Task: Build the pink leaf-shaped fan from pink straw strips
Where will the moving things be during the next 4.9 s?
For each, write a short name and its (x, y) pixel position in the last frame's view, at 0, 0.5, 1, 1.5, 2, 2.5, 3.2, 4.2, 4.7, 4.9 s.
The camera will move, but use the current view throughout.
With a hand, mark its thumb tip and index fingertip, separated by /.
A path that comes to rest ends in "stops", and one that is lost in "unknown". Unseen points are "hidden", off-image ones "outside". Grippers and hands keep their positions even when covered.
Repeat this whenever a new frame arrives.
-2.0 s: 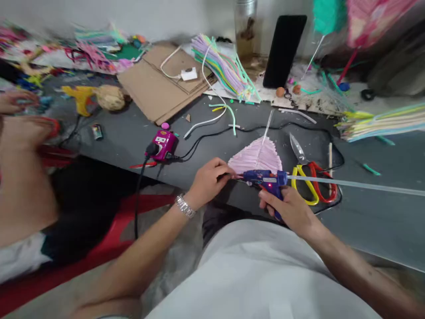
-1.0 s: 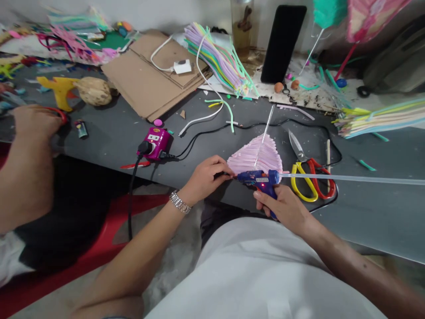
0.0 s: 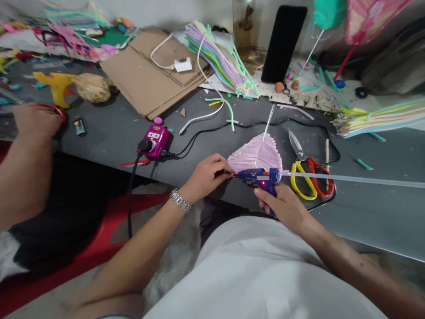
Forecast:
blue hot glue gun: (262, 178) (262, 178) (262, 179) (263, 180) (391, 173) (392, 194) (402, 200) stops
thin wooden stick: (327, 153) (327, 153) (327, 153) (327, 153) (327, 153) (327, 153) (332, 144) (255, 169) stops
right hand: (254, 189)/(261, 202) (253, 188)/(260, 200) (253, 191)/(263, 203) (253, 191)/(263, 203) (353, 184)/(356, 187) (392, 199)/(390, 211) (345, 128)/(341, 123) (241, 175)/(235, 177) stops

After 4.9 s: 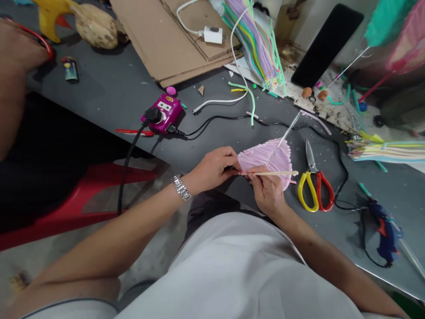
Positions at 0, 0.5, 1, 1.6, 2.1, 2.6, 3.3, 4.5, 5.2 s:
thin wooden stick: (270, 173) (272, 175) (271, 174) (275, 167) (272, 167) (266, 165) (267, 165) (261, 153) (270, 168)
right hand: (252, 175)/(244, 175) (253, 176)/(243, 175) (253, 175)/(244, 176) (254, 172)/(248, 171) (251, 171)/(244, 175) (249, 171)/(243, 175) (248, 170)/(242, 176) (245, 165)/(244, 175) (250, 173)/(243, 178)

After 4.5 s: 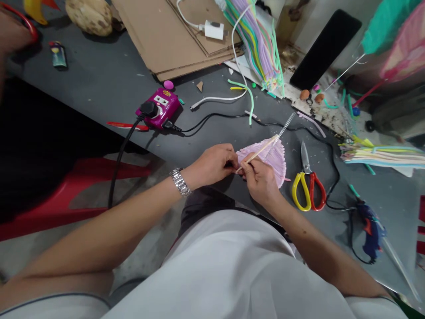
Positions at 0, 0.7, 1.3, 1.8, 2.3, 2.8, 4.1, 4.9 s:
pink leaf-shaped fan: (265, 158) (264, 157) (263, 157) (265, 159) (262, 163) (263, 163) (242, 134) (298, 169)
thin wooden stick: (258, 152) (267, 167) (269, 159) (256, 157) (316, 159) (284, 191) (281, 157) hidden
left hand: (234, 169)/(236, 169) (234, 169)/(236, 170) (233, 169)/(236, 170) (234, 169)/(235, 170) (230, 168)/(238, 170) (229, 166)/(239, 168) (230, 108)/(223, 110) (331, 134)/(310, 131)
right hand: (242, 163)/(240, 173) (246, 172)/(240, 177) (246, 166)/(242, 173) (239, 168)/(239, 177) (292, 159)/(284, 162) (277, 187)/(278, 183) (287, 151)/(280, 151) (348, 151)/(323, 139)

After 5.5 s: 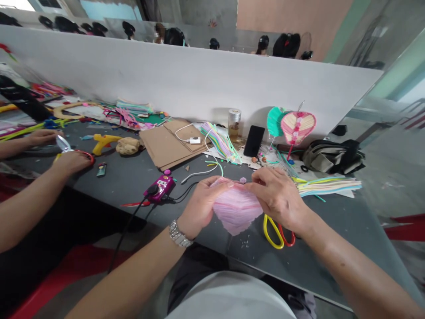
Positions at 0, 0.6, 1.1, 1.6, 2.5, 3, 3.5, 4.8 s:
pink leaf-shaped fan: (236, 208) (236, 213) (236, 220) (232, 216) (234, 219) (237, 220) (241, 223) (243, 228)
left hand: (237, 184)/(235, 186) (239, 187)/(228, 191) (236, 189)/(227, 194) (231, 191)/(221, 195) (234, 193)/(226, 196) (236, 194)/(231, 193) (242, 201)/(243, 200) (248, 212)/(241, 212)
right hand: (254, 185)/(247, 191) (252, 186)/(249, 196) (251, 188)/(248, 201) (252, 191)/(241, 196) (252, 198)/(247, 200) (250, 203)/(253, 206) (253, 205)/(257, 209) (269, 203)/(262, 207)

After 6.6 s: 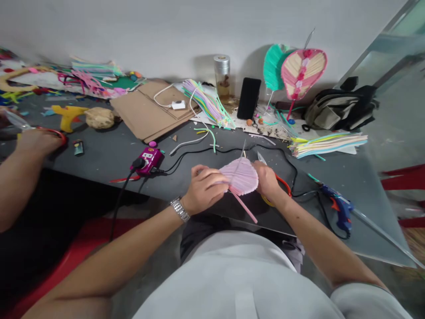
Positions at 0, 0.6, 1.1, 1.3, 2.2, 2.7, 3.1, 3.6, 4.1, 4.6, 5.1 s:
blue hot glue gun: (340, 206) (340, 206) (340, 206) (340, 206) (354, 199) (270, 207) (256, 206) (243, 205) (240, 205) stops
pink leaf-shaped fan: (239, 176) (227, 182) (225, 182) (227, 181) (225, 182) stops
left hand: (223, 188)/(225, 190) (219, 197)/(218, 199) (213, 201)/(220, 196) (216, 202)/(221, 198) (216, 198)/(217, 196) (216, 200)/(218, 197) stops
right hand: (251, 172)/(248, 174) (237, 204)/(239, 209) (245, 207)/(244, 212) (318, 195)/(319, 194) (352, 204)/(346, 207) (261, 217)/(266, 208) unknown

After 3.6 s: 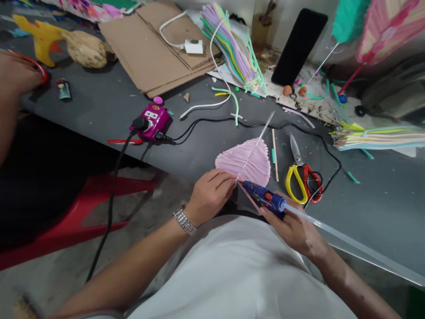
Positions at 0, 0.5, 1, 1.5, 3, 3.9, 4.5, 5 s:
blue hot glue gun: (267, 198) (263, 197) (261, 199) (260, 200) (257, 202) (259, 203) (271, 191) (269, 190)
right hand: (264, 209)/(258, 206) (261, 207)/(262, 210) (260, 207)/(262, 210) (260, 208)/(263, 211) (261, 209)/(262, 214) (261, 210)/(264, 215) (258, 203)/(252, 197) (256, 201)/(249, 195)

